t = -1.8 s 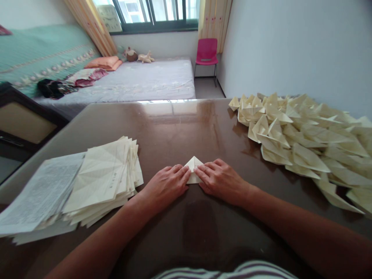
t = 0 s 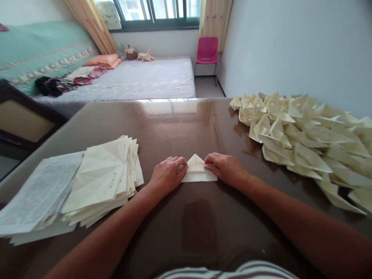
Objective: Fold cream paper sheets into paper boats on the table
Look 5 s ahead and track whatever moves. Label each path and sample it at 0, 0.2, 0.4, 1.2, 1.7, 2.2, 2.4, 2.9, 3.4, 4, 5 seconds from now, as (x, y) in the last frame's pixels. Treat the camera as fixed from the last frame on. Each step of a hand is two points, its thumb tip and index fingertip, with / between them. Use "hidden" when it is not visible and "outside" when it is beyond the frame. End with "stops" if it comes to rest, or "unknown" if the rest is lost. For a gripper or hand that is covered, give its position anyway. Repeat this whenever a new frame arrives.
folded cream paper sheet: (196, 170) (197, 169) (197, 170) (196, 169) (196, 170) (197, 169) (197, 169) (197, 168) (195, 165) (198, 160) (198, 160)
left hand: (186, 166)/(185, 168) (186, 166)/(185, 165) (187, 168)/(193, 159) (193, 181)/(202, 171) (190, 180)/(195, 170) (179, 177)/(182, 172) (180, 175)/(182, 173) (187, 171)/(186, 162) (191, 166)/(187, 155) (188, 170)/(194, 162) (185, 162)/(184, 164)
right hand: (206, 165)/(208, 165) (206, 164)/(208, 165) (207, 164)/(208, 165) (209, 168)/(207, 167) (219, 181)/(209, 170) (218, 175)/(214, 173) (206, 167)/(208, 162) (206, 168)/(203, 166) (203, 164)/(205, 153) (209, 166)/(204, 164) (213, 161)/(213, 161)

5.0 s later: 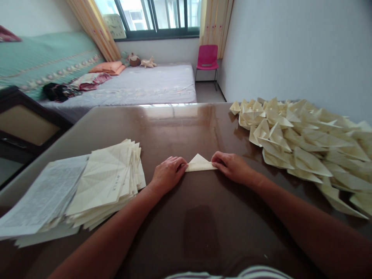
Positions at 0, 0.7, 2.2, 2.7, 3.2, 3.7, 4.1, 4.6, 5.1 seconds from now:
left hand: (186, 165)/(185, 167) (187, 166)/(191, 160) (185, 174)/(189, 169) (194, 173)/(201, 161) (195, 177)/(200, 171) (197, 176)/(199, 171) (195, 173)/(203, 163) (196, 171)/(201, 164) (195, 170)/(198, 157)
right hand: (214, 164)/(214, 165) (212, 163)/(214, 164) (220, 167)/(218, 166) (210, 169)/(211, 169) (211, 173)/(214, 165) (210, 171)/(208, 170) (207, 165)/(207, 167) (205, 168)/(207, 167) (206, 170)/(205, 168)

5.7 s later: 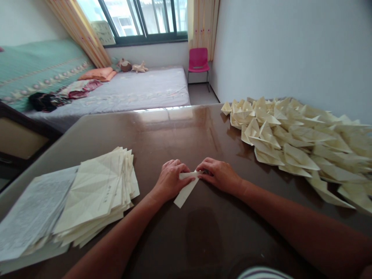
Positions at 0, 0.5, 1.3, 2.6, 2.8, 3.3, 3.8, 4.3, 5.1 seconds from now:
folded cream paper sheet: (187, 184) (187, 186) (192, 161) (195, 174) (193, 174) (191, 173) (192, 176) (194, 175) (197, 176)
left hand: (193, 178)/(188, 175) (195, 177)/(190, 178) (181, 165)/(176, 162) (184, 170)/(186, 171) (185, 175)/(185, 167) (184, 179)/(182, 170) (184, 178)/(187, 178) (186, 174)/(184, 176) (189, 176)/(190, 176)
right hand: (200, 176)/(199, 173) (200, 175)/(200, 178) (206, 166)/(205, 164) (197, 174)/(194, 166) (195, 176)/(191, 168) (195, 176)/(193, 178) (194, 177)/(193, 178) (194, 176)/(192, 170) (194, 174)/(194, 168)

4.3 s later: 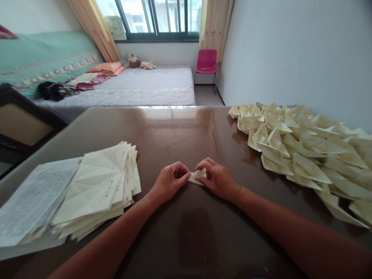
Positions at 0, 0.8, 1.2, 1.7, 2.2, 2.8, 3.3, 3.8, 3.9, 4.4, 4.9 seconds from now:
folded cream paper sheet: (198, 177) (202, 178) (203, 173) (195, 161) (195, 164) (191, 166) (196, 177) (200, 180) (199, 180) (201, 178) (202, 178)
left hand: (191, 175)/(188, 177) (193, 177)/(194, 177) (188, 172)/(188, 176) (183, 164)/(182, 168) (184, 165)/(181, 174) (190, 171)/(190, 153) (197, 180)/(198, 167) (197, 180)/(201, 170) (194, 177)/(198, 169) (188, 178)/(194, 177) (194, 185)/(197, 182)
right hand: (198, 178)/(196, 172) (198, 175)/(199, 169) (208, 162)/(207, 157) (206, 162)/(208, 169) (209, 161)/(214, 173) (199, 170)/(198, 183) (199, 185)/(193, 162) (203, 175)/(195, 160) (204, 174)/(195, 160) (210, 179)/(204, 175) (212, 185)/(204, 180)

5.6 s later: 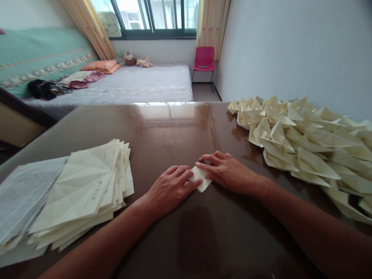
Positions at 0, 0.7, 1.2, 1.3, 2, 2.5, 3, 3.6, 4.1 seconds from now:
folded cream paper sheet: (201, 178) (197, 173) (197, 173) (197, 173) (196, 174) (197, 173) (197, 177) (198, 181) (194, 165)
left hand: (194, 188)/(201, 182) (190, 181)/(197, 175) (189, 171)/(191, 169) (189, 170)/(191, 165) (187, 171)/(195, 165) (185, 182)/(193, 171) (183, 183)/(192, 182) (190, 179)/(192, 162) (190, 170)/(189, 169)
right hand: (207, 177)/(196, 166) (206, 180)/(202, 175) (202, 166)/(203, 170) (201, 166)/(203, 169) (200, 165)/(200, 164) (214, 178)/(202, 167) (202, 172)/(206, 170) (205, 176)/(203, 173) (198, 174)/(199, 168)

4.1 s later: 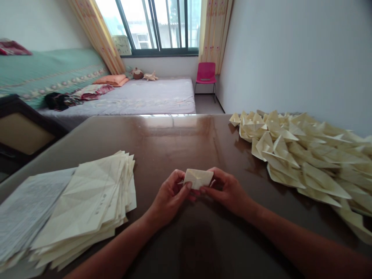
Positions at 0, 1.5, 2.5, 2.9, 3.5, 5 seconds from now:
folded cream paper sheet: (198, 179) (202, 182) (205, 181) (203, 184) (199, 188) (199, 192)
left hand: (194, 185)/(193, 184) (194, 188)/(203, 181) (191, 193)/(198, 180) (193, 193)/(196, 175) (198, 189)/(201, 174) (195, 192)/(200, 177)
right hand: (202, 190)/(203, 182) (209, 183)/(204, 179) (208, 186)/(203, 171) (206, 186)/(203, 181) (203, 180)/(200, 179) (202, 191)/(197, 183)

